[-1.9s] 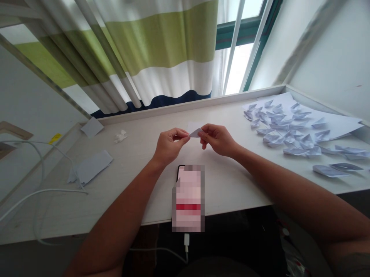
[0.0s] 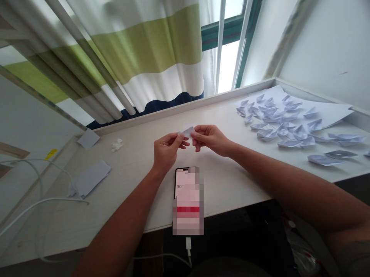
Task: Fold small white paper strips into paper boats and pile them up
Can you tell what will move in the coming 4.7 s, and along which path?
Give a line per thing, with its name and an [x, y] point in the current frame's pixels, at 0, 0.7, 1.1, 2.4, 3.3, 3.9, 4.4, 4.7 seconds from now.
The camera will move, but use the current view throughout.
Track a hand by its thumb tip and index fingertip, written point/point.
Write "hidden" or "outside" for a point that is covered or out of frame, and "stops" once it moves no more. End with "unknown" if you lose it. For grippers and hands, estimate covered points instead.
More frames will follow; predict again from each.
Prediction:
left hand: [187, 133]/[185, 135] [183, 132]/[178, 134] [182, 131]/[176, 134] [189, 137]/[179, 130] [183, 136]/[183, 135] [186, 140]/[180, 134] [185, 137]/[180, 131] [190, 142]/[184, 127]

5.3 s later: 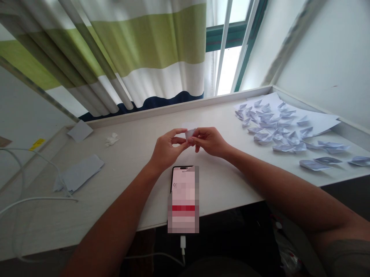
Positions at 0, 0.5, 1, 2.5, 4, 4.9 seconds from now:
left hand: [194, 144]/[190, 130] [192, 143]/[191, 129] [192, 136]/[191, 131] [194, 136]/[193, 141] [187, 132]/[183, 133] [190, 136]/[185, 140]
right hand: [186, 140]/[191, 143] [186, 138]/[188, 139] [190, 135]/[188, 135] [189, 131]/[187, 135] [187, 134]/[191, 136] [185, 137]/[188, 140]

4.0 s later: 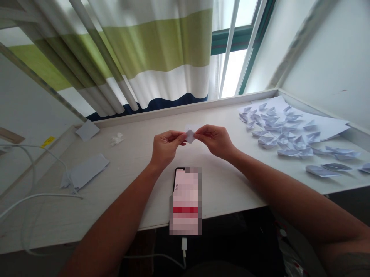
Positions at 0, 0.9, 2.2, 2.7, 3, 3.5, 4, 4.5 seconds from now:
left hand: [191, 134]/[187, 135] [194, 138]/[188, 141] [190, 137]/[190, 136] [197, 141]/[190, 134] [195, 138]/[193, 141] [191, 135]/[193, 139] [195, 141]/[192, 145] [192, 136]/[191, 138]

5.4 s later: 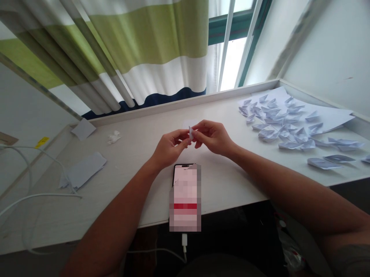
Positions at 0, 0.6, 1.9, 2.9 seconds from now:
left hand: [194, 141]/[195, 133] [191, 141]/[193, 133] [195, 136]/[194, 140] [192, 134]/[181, 135]
right hand: [189, 134]/[191, 133] [188, 139]/[190, 139] [187, 134]/[190, 138] [193, 124]/[196, 127]

